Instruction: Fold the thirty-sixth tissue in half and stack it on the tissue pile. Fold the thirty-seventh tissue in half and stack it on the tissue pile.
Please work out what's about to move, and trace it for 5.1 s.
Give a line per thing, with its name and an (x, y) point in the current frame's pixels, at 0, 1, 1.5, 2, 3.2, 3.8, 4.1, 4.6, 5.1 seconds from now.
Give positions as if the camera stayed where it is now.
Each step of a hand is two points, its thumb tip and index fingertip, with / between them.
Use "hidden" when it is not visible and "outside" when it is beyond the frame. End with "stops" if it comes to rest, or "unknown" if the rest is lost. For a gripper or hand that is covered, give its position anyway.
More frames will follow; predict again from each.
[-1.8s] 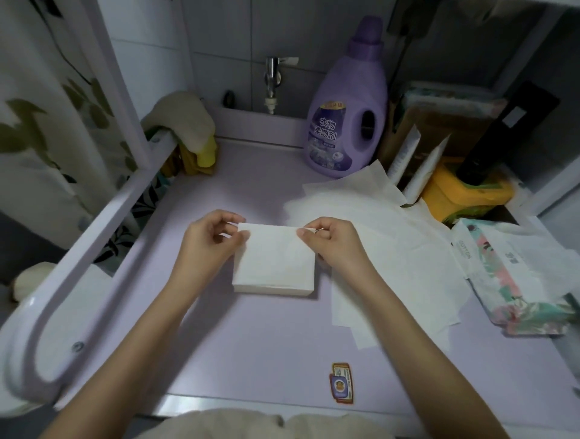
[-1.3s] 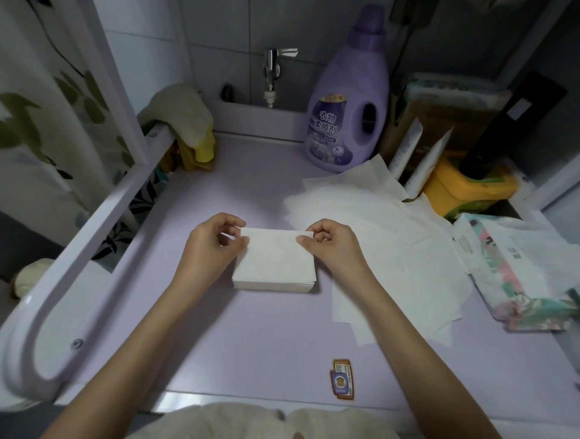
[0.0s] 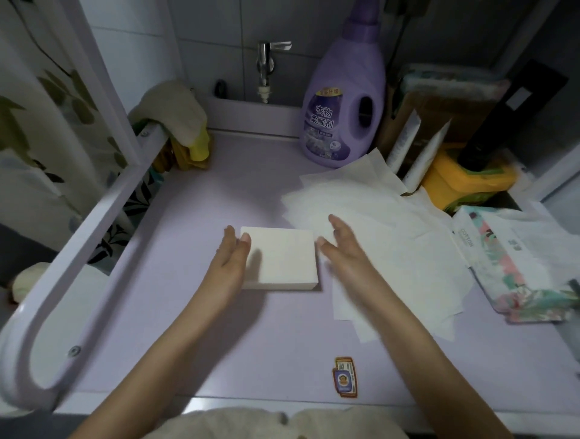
white tissue: hidden (354, 208) (367, 241) (323, 233) (281, 255) (278, 256) (287, 253) stops
white tissue: hidden hidden hidden hidden hidden hidden hidden (340, 208) (327, 202)
left hand: (244, 232)/(233, 218) (307, 220)/(300, 190) (302, 198)/(330, 216) (295, 213)/(298, 208) (246, 245)/(239, 250) (244, 245)/(238, 251) (229, 225)/(231, 227) (226, 218)/(214, 206) (243, 215)/(246, 197)
right hand: (317, 237)/(327, 214) (385, 199)/(407, 137) (366, 204)/(389, 138) (344, 210)/(334, 196) (303, 255)/(327, 265) (301, 259)/(326, 267) (317, 222)/(329, 215) (337, 230)/(330, 202) (339, 203)/(337, 206)

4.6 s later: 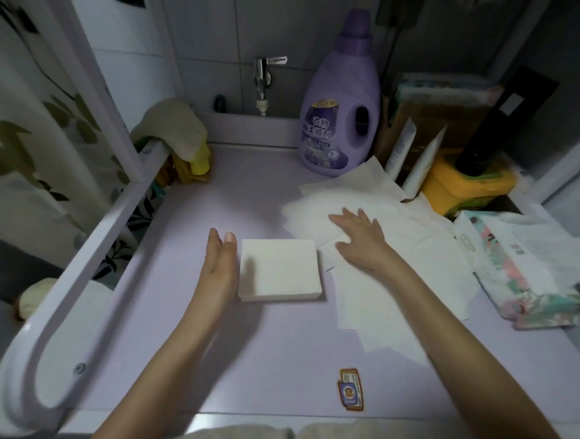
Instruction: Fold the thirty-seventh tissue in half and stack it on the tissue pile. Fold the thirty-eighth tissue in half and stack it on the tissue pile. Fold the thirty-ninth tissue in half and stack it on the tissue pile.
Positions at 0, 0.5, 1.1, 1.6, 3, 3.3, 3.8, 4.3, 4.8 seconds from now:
white tissue: (340, 217) (327, 211) (349, 188) (330, 230) (280, 267) stops
white tissue: hidden hidden hidden hidden hidden hidden hidden (350, 226) (362, 229)
left hand: (227, 232)/(215, 219) (243, 229)/(246, 210) (290, 237)/(285, 213) (305, 222)/(312, 211) (251, 256)/(242, 254) (251, 261)/(242, 251) (250, 251)/(247, 241) (242, 238)/(236, 218) (324, 239)/(319, 205)
right hand: (338, 239)/(330, 211) (339, 212)/(337, 215) (372, 183)/(371, 201) (359, 184)/(366, 157) (301, 259)/(326, 269) (301, 260)/(324, 270) (299, 253)/(310, 242) (340, 234)/(335, 224) (354, 206)/(357, 171)

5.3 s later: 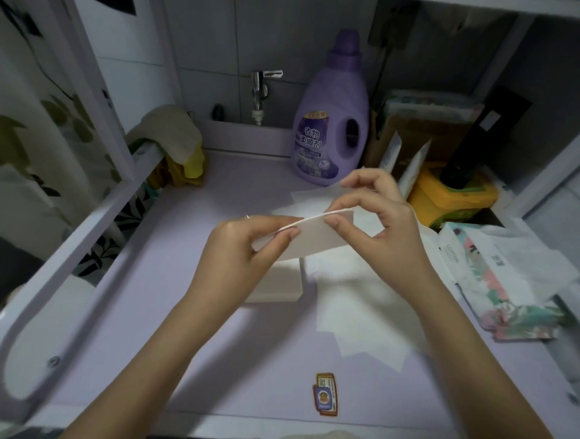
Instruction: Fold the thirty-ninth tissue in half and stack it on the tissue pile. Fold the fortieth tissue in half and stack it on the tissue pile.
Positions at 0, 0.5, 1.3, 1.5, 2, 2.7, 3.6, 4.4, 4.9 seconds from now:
white tissue: (310, 235) (261, 268) (261, 269) (261, 270) (269, 275) stops
white tissue: hidden hidden hidden hidden hidden hidden (373, 269) (375, 221) (330, 274)
left hand: (296, 227)/(307, 223) (235, 259)/(229, 253) (233, 262)/(226, 255) (230, 262)/(225, 255) (246, 282)/(220, 229) (274, 315)/(254, 208) (307, 284)/(288, 250) (354, 267)/(354, 227) (332, 254)/(337, 238)
right hand: (329, 212)/(328, 212) (283, 258)/(313, 273) (284, 261)/(307, 274) (284, 261)/(308, 275) (298, 232)/(307, 233) (249, 233)/(243, 234) (379, 257)/(394, 250) (420, 229)/(408, 212) (361, 236)/(353, 224)

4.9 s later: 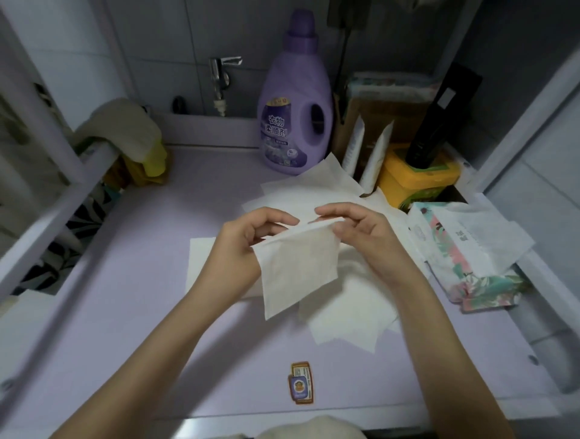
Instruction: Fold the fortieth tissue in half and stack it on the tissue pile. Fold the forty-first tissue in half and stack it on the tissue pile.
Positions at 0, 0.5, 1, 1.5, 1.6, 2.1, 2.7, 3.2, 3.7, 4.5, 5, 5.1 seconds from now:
white tissue: (297, 264) (241, 264) (233, 247) (220, 263) (222, 264) (219, 266) (195, 274) stops
white tissue: hidden hidden hidden hidden hidden hidden hidden (343, 267) (336, 255) (273, 275) (241, 269) (256, 263)
left hand: (294, 244)/(298, 227) (224, 238)/(237, 227) (209, 238)/(217, 232) (196, 252)/(188, 267) (197, 254)/(188, 268) (199, 257)/(188, 270) (225, 266)/(227, 231) (256, 258)/(261, 244) (276, 259)/(283, 246) (255, 247)/(258, 234) (193, 239)/(214, 231) (180, 236)/(215, 219)
right hand: (323, 223)/(316, 212) (263, 219)/(257, 215) (258, 212)/(259, 228) (250, 252)/(280, 267) (251, 254)/(282, 265) (251, 257)/(285, 266) (236, 272)/(233, 237) (345, 255)/(381, 257) (343, 232)/(339, 225) (298, 247)/(293, 227) (268, 237)/(270, 240) (273, 224)/(275, 234)

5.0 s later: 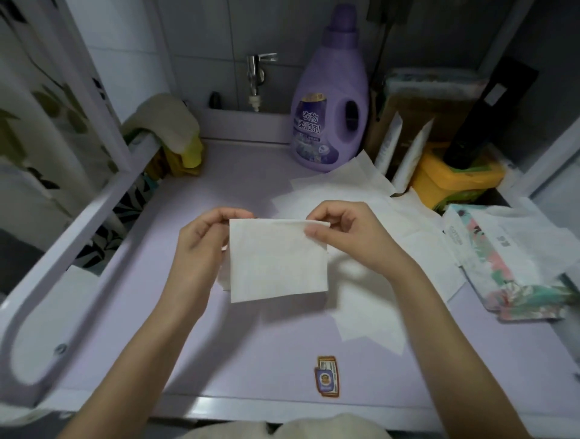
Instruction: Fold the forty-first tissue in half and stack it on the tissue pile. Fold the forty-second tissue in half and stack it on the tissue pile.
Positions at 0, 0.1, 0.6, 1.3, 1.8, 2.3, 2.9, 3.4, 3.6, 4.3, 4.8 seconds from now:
white tissue: (278, 258) (292, 253) (297, 250) (258, 250) (257, 254) (256, 254) (240, 251) (240, 251) (240, 251) (240, 251) hidden
white tissue: hidden hidden hidden hidden hidden hidden hidden (381, 268) (382, 264) (347, 274) (272, 252)
left hand: (232, 227)/(252, 220) (220, 223)/(253, 209) (276, 243)/(276, 238) (234, 250)/(226, 237) (235, 256)/(224, 240) (233, 259)/(223, 242) (230, 237)/(222, 222) (295, 243)/(304, 219) (309, 246)/(321, 232) (301, 242)/(307, 236) (252, 218)/(242, 215)
right hand: (302, 230)/(305, 232) (309, 217)/(311, 226) (310, 212)/(311, 223) (288, 242)/(298, 260) (288, 246)/(304, 259) (289, 250)/(303, 257) (292, 232)/(309, 217) (399, 251)/(406, 239) (410, 239)/(405, 239) (426, 195)/(371, 225) (313, 243)/(311, 230)

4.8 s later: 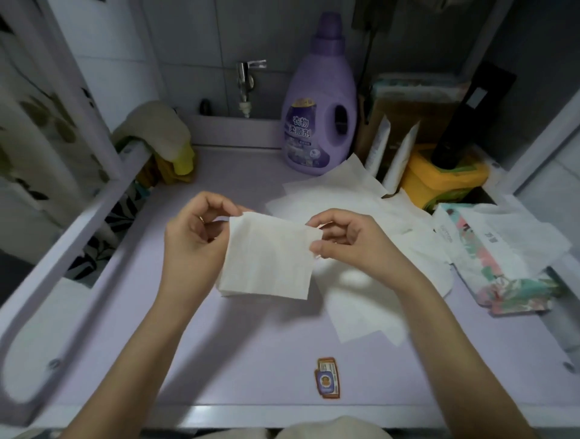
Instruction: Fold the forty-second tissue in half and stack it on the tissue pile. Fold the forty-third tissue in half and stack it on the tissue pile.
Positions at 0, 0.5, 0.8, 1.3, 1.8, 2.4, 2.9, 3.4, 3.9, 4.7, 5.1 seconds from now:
white tissue: (269, 256) (262, 257) (256, 261) (258, 257) (258, 258) (258, 258) (273, 259) (273, 259) (273, 259) (273, 259) hidden
white tissue: hidden hidden hidden hidden hidden hidden hidden (353, 220) (345, 226) (317, 233) (313, 234)
left hand: (248, 223)/(238, 221) (203, 224)/(218, 237) (211, 243)/(207, 233) (218, 236)/(213, 229) (215, 239)/(212, 229) (216, 239)/(217, 231) (245, 250)/(248, 225) (269, 263)/(254, 222) (300, 262)/(304, 247) (299, 241)/(300, 223) (279, 230)/(303, 227)
right hand: (309, 245)/(306, 233) (287, 219)/(286, 227) (285, 233)/(291, 245) (288, 229)/(292, 242) (286, 233)/(292, 242) (286, 237)/(293, 241) (290, 233)/(294, 219) (332, 256)/(336, 231) (363, 228)/(367, 209) (346, 222)/(345, 169) (340, 229)/(347, 170)

